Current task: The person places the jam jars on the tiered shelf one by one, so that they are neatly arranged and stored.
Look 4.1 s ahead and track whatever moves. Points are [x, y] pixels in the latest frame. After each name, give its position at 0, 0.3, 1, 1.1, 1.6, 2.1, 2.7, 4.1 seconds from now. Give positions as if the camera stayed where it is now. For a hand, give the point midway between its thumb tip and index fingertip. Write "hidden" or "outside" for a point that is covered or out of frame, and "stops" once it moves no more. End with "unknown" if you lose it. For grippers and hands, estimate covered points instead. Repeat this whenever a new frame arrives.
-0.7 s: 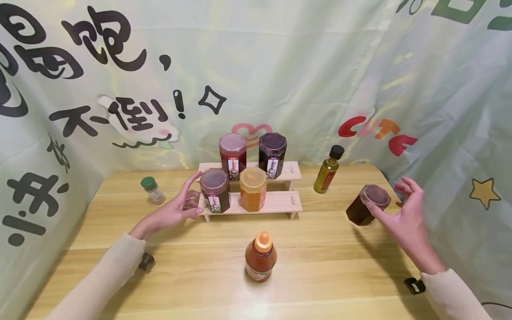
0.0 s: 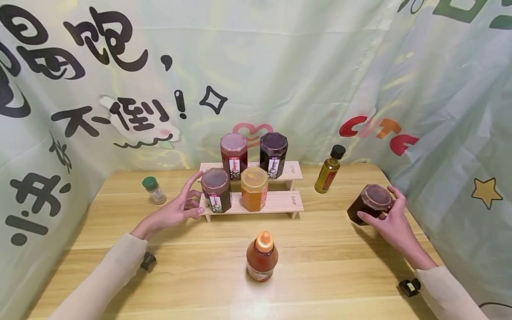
dark brown jam jar: [370, 204] [369, 204] [367, 206] [365, 206] [354, 206] [335, 205] [315, 199] [290, 190]
right hand: [382, 200] [380, 199] [377, 202] [375, 202] [361, 204] [342, 202] [322, 197] [296, 185]

